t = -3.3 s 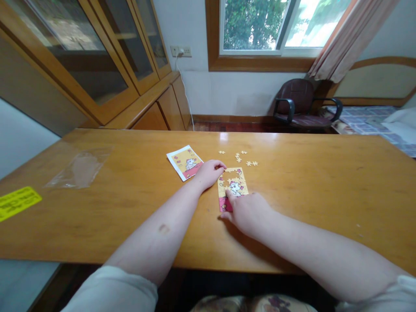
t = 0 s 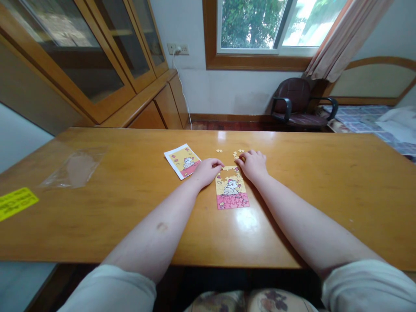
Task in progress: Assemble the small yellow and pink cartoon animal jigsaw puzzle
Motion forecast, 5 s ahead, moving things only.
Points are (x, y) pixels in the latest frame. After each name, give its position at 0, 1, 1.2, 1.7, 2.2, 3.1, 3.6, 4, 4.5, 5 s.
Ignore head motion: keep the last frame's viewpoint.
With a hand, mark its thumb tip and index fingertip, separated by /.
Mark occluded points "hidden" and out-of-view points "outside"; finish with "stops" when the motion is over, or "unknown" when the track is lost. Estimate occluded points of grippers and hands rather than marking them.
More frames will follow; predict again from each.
small yellow jigsaw piece: (237, 159) (237, 159) (237, 158) (237, 156) (221, 169) stops
left hand: (220, 167)/(223, 167) (220, 167)/(223, 168) (220, 167)/(223, 167) (218, 166)/(222, 166) (216, 163)/(221, 163) (214, 164)/(218, 162) (216, 168)/(218, 167) (216, 168)/(218, 167) (214, 167)/(220, 168) (211, 164)/(218, 164)
right hand: (238, 158)/(241, 158) (240, 158)/(241, 157) (239, 158)/(240, 158) (237, 158)/(235, 157) (223, 171)/(221, 169) (223, 173)/(222, 172) (222, 174)/(221, 173) (223, 173)/(222, 173) (227, 172)/(223, 173) (248, 155)/(248, 149)

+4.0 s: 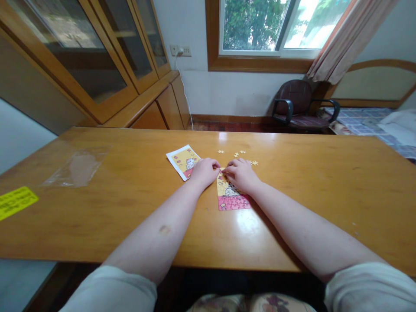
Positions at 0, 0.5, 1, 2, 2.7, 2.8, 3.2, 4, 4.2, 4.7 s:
small yellow jigsaw piece: (243, 152) (243, 152) (243, 152) (246, 157) (236, 166) (235, 167) (228, 170) (224, 176) stops
right hand: (224, 174)/(223, 174) (228, 173)/(225, 174) (250, 156)/(250, 150) (248, 158)/(249, 159) (236, 165)/(236, 164) (235, 166)/(234, 165) (230, 170)/(227, 167) (226, 178)/(223, 175) (225, 178)/(223, 176) (231, 176)/(225, 177)

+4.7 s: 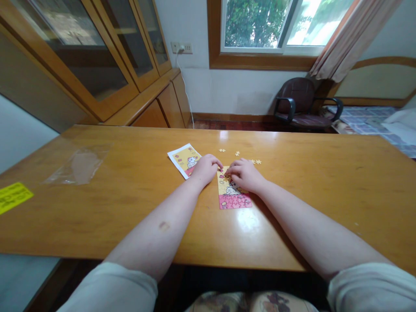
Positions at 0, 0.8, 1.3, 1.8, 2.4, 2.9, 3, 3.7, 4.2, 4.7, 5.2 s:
small yellow jigsaw piece: (225, 176) (227, 176) (243, 167) (238, 177) (241, 176) (236, 178) (233, 178) (226, 180) stops
right hand: (232, 175)/(226, 176) (232, 174)/(228, 176) (248, 168)/(244, 169) (249, 177)/(237, 182) (242, 179)/(242, 179) (239, 181)/(236, 182) (236, 181)/(233, 181) (229, 181)/(228, 183) (227, 182)/(227, 183) (226, 183)/(224, 182) (228, 175)/(228, 174)

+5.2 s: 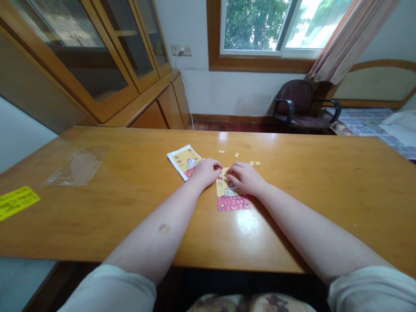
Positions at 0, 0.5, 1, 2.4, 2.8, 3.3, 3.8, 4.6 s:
small yellow jigsaw piece: (221, 152) (222, 152) (239, 161) (228, 172) (227, 173) stops
small yellow jigsaw piece: (237, 154) (237, 154) (237, 154) (237, 154) (237, 154) (237, 154) (237, 154) (243, 160)
right hand: (227, 176)/(227, 175) (223, 157)/(221, 151) (241, 161)/(239, 162) (233, 169)/(230, 170) (231, 173)/(230, 173) (234, 173)/(232, 175) (259, 155)/(256, 155) (244, 159)/(246, 160)

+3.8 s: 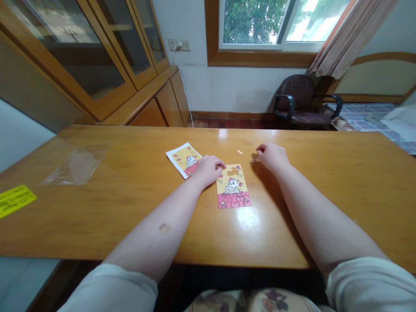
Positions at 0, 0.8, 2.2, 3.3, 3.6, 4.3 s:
small yellow jigsaw piece: (240, 153) (244, 157) (229, 171) (235, 168) (234, 169) (234, 171)
left hand: (218, 167)/(224, 170) (219, 167)/(224, 168) (219, 166)/(224, 167) (224, 170)/(226, 169) (226, 171)/(227, 170) (230, 177)/(230, 171)
right hand: (259, 152)/(256, 152) (244, 156)/(246, 157) (231, 172)/(229, 171) (238, 167)/(237, 167) (238, 169)/(236, 169) (237, 173)/(238, 173)

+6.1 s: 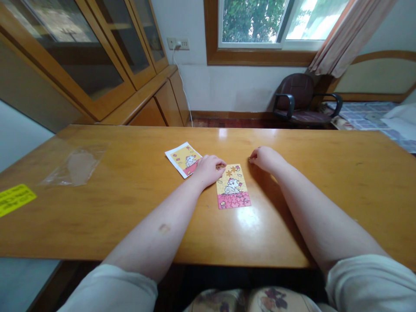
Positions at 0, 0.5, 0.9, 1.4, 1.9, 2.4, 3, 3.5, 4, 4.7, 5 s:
small yellow jigsaw piece: (250, 159) (235, 165) (231, 168) (232, 167) (231, 168) (232, 169) (232, 169) (231, 170) (233, 170) stops
right hand: (252, 161)/(252, 161) (238, 165)/(237, 163) (233, 168)/(233, 167) (234, 167)/(234, 167) (234, 168)/(233, 168) (234, 169)/(234, 170) (235, 168)/(234, 169) (235, 168)/(236, 171) (234, 167)/(234, 167) (261, 157)/(257, 155) (260, 161)/(259, 160)

